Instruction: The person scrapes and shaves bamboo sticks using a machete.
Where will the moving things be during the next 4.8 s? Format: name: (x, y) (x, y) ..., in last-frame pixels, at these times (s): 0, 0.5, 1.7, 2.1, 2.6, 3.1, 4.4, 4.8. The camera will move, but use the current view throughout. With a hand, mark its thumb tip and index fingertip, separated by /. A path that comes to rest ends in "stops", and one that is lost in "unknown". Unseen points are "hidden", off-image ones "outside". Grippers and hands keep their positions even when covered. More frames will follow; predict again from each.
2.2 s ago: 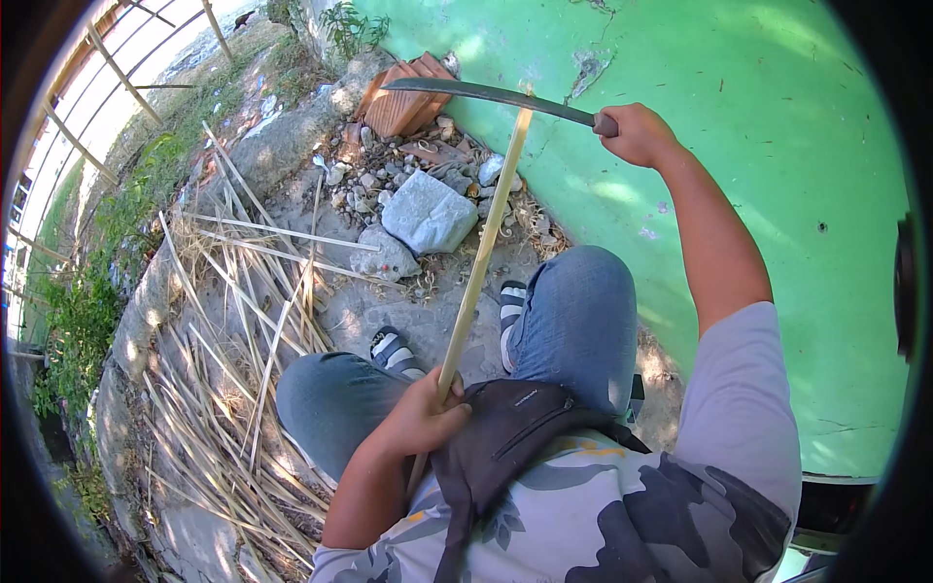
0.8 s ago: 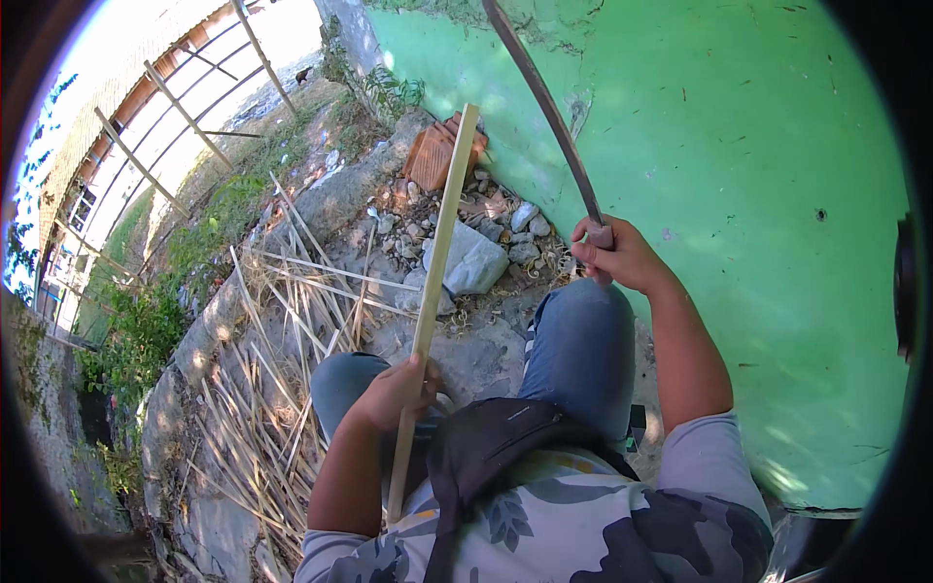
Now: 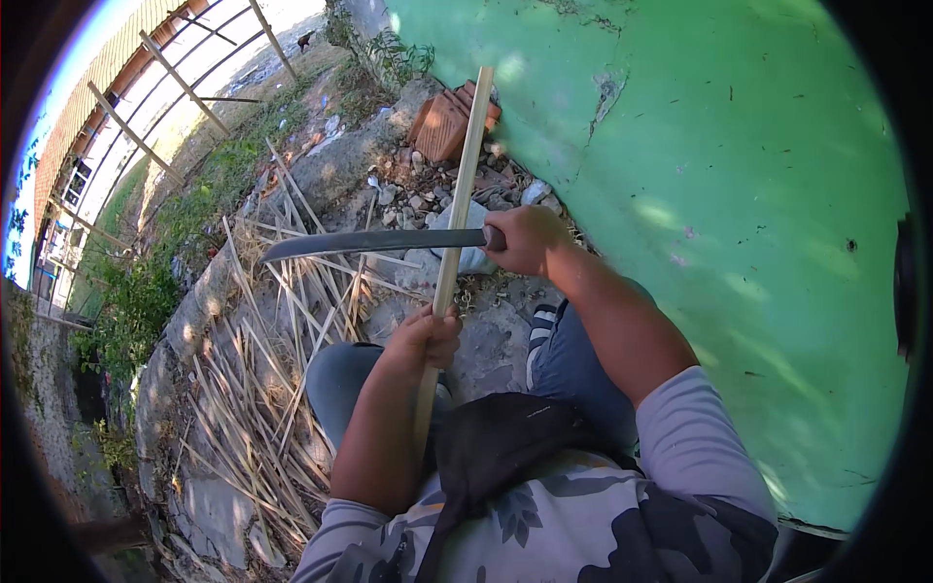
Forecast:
machete: (398, 239) (374, 279) (363, 274) (363, 305) (373, 243) (367, 288) stops
long pale bamboo strip: (448, 274) (436, 283) hidden (425, 279) stops
left hand: (450, 321)/(449, 318) (450, 348)/(438, 326) unknown
right hand: (495, 246)/(499, 237) (469, 254)/(476, 243) (464, 266)/(464, 254) (463, 274)/(463, 265) (468, 247)/(477, 238) (468, 268)/(467, 255) (464, 260)/(466, 248) (464, 266)/(465, 257)

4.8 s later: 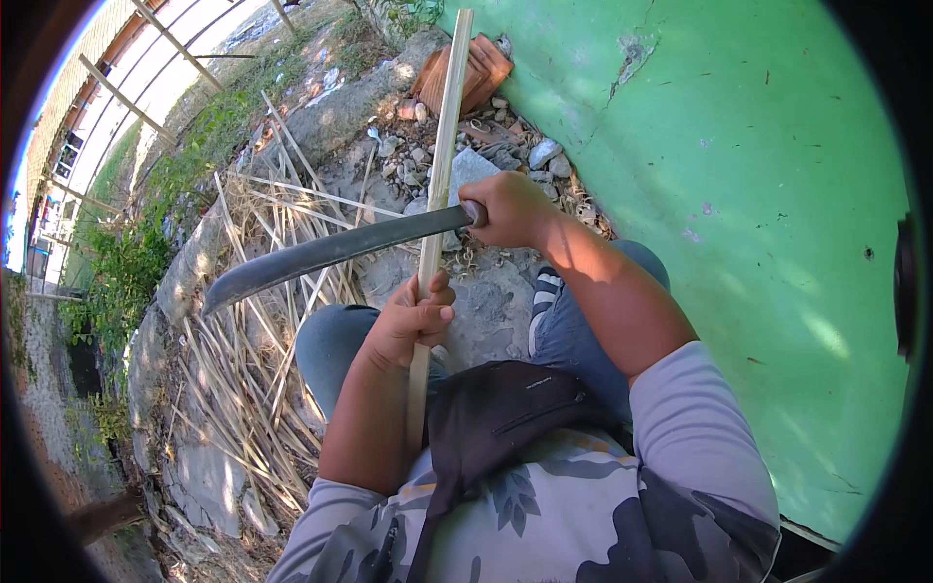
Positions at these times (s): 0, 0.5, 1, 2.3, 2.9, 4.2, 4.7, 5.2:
machete: (363, 239) (357, 246) (360, 202) (360, 220) (366, 203) (379, 151) (377, 160) (379, 178)
right hand: (473, 223)/(475, 212) (473, 218)/(475, 207) (475, 212)/(476, 202) (478, 213)/(480, 203) (484, 208)/(488, 197) (490, 187)/(495, 177) stops

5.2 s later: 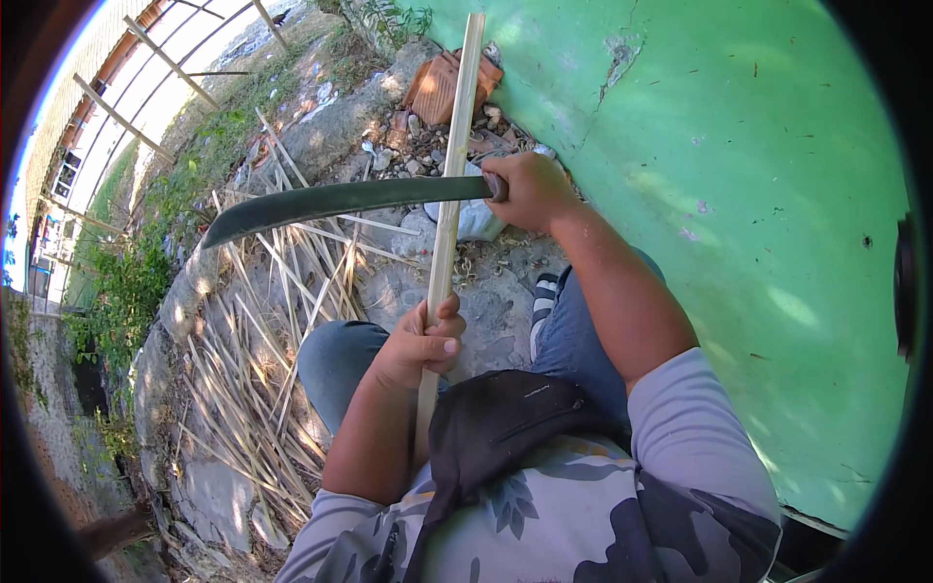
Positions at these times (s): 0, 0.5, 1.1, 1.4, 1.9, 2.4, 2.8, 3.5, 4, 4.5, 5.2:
machete: (372, 194) (366, 166) (377, 144) (374, 142) (374, 141) (370, 226) (388, 172) (431, 70) (384, 130) (395, 156) (393, 170)
long pale bamboo strip: (445, 252) (440, 249) (447, 254) (452, 252) (452, 251) (445, 250) (457, 248) (470, 251) (451, 256) (422, 269) (383, 285)
left hand: (451, 345)/(437, 311) (448, 349)/(435, 315) (455, 349)/(440, 317) (456, 354)/(441, 321) (457, 355)/(444, 321) (458, 354)/(443, 321) (464, 360)/(450, 326) (468, 362)/(452, 331) (442, 294)/(465, 308) (418, 267)/(437, 281) (377, 274)/(393, 276)
right hand: (487, 198)/(491, 186) (478, 207)/(485, 194) (482, 190)/(489, 179) (484, 181)/(490, 169) (484, 187)/(488, 176) (482, 196)/(491, 185) (501, 180)/(506, 170) (505, 149)/(518, 142) (491, 175)/(494, 161) (505, 174)/(508, 167) (509, 183)/(508, 170)

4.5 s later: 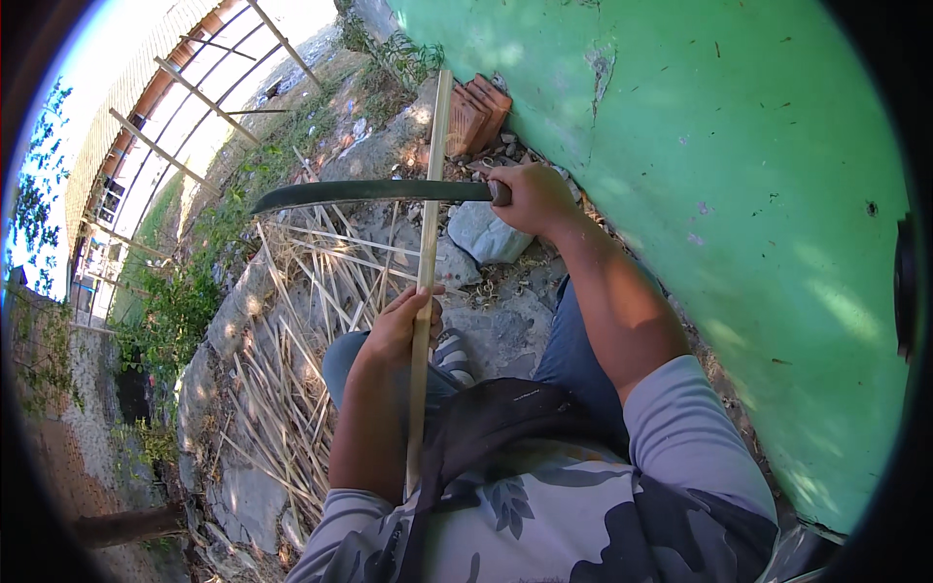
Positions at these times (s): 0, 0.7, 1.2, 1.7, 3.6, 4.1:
machete: (397, 189) (397, 202) (410, 219) (411, 184) (478, 107) (424, 149)
long pale bamboo strip: (426, 286) (394, 301) (428, 301) (437, 311) (439, 322) (420, 310)
left hand: (421, 284)/(441, 296) (389, 291)/(403, 293) (454, 297)/(448, 302) (461, 326)/(447, 321) (467, 344)/(449, 340) (450, 321)/(432, 331)
right hand: (495, 197)/(498, 190) (499, 205)/(498, 193) (498, 214)/(501, 211) (501, 198)/(505, 195) (537, 174)/(542, 168) (513, 190)/(521, 182)

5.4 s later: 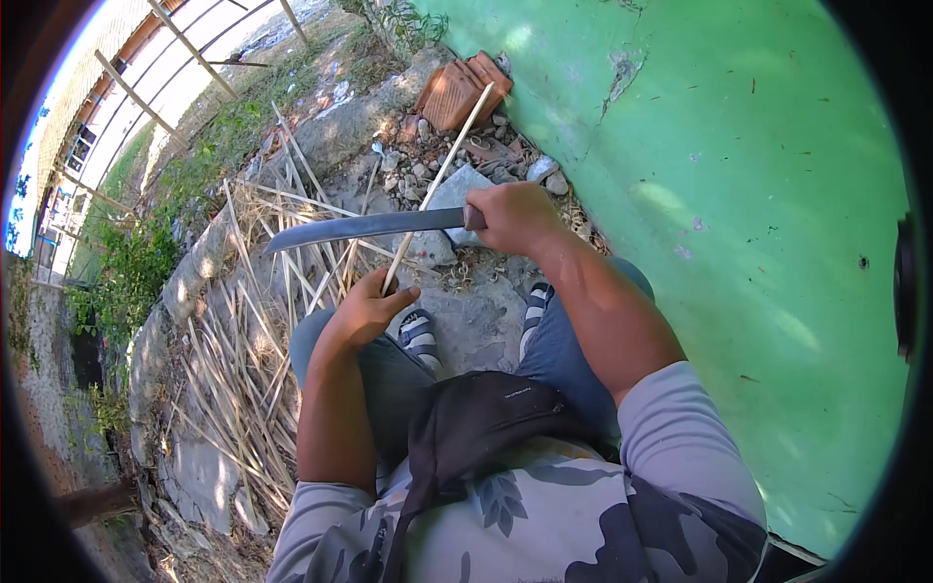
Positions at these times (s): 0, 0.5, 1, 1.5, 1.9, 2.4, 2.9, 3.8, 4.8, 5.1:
machete: (386, 223) (373, 221) (391, 178) (396, 192) (390, 209) (371, 225) (411, 164) (424, 136) (451, 115) (467, 97)
long pale bamboo strip: (386, 287) (389, 293) (385, 291) (388, 307) (390, 298) stops
left hand: (419, 291)/(395, 300) (419, 310)/(394, 307) (420, 306)/(391, 309) (420, 305)/(393, 314) (396, 287)/(392, 317) (388, 286)/(391, 316) (393, 284)/(394, 312) (390, 288)/(391, 318) (392, 291)/(393, 321) (394, 296)/(394, 325)
right hand: (482, 220)/(483, 211) (474, 213)/(478, 206) (480, 212)/(481, 206) (483, 217)/(482, 212) (483, 228)/(479, 224) (473, 228)/(473, 223) (486, 208)/(488, 205) (499, 191)/(504, 184) (519, 177)/(521, 169) (521, 170)/(524, 162)

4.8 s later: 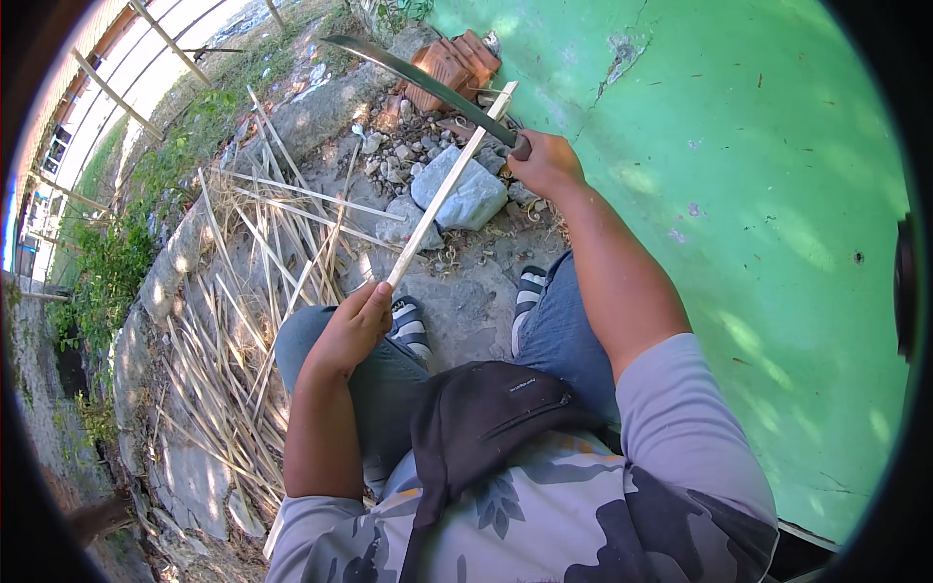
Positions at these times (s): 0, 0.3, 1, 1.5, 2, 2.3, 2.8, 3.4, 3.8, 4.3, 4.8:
machete: (442, 92) (459, 74) (472, 67) (486, 64) (500, 62) (423, 112) (575, 63) (581, 56) (544, 46) (345, 219) (343, 245)
long pale bamboo strip: (391, 286) (390, 288) (395, 286) (398, 291) (395, 292) (397, 285) (410, 296) (408, 306) (348, 277) (390, 264) (385, 279)
left hand: (384, 281)/(386, 313) (387, 286)/(387, 318) (389, 285)/(389, 318) (394, 287)/(393, 321) (390, 289)/(389, 322) (386, 290)/(384, 321) (401, 301)/(398, 330) (379, 322)/(382, 350) (345, 291)/(360, 313) (384, 276)/(394, 297) (400, 304)/(397, 298)
right hand: (513, 157)/(514, 149) (516, 150)/(519, 141) (529, 146)/(529, 137) (532, 145)/(539, 139) (539, 137)/(546, 136) (518, 145)/(522, 142) (558, 131)/(562, 128) (555, 116)/(559, 118) (535, 119)/(545, 121) (455, 214)/(456, 202) (444, 232)/(444, 226)

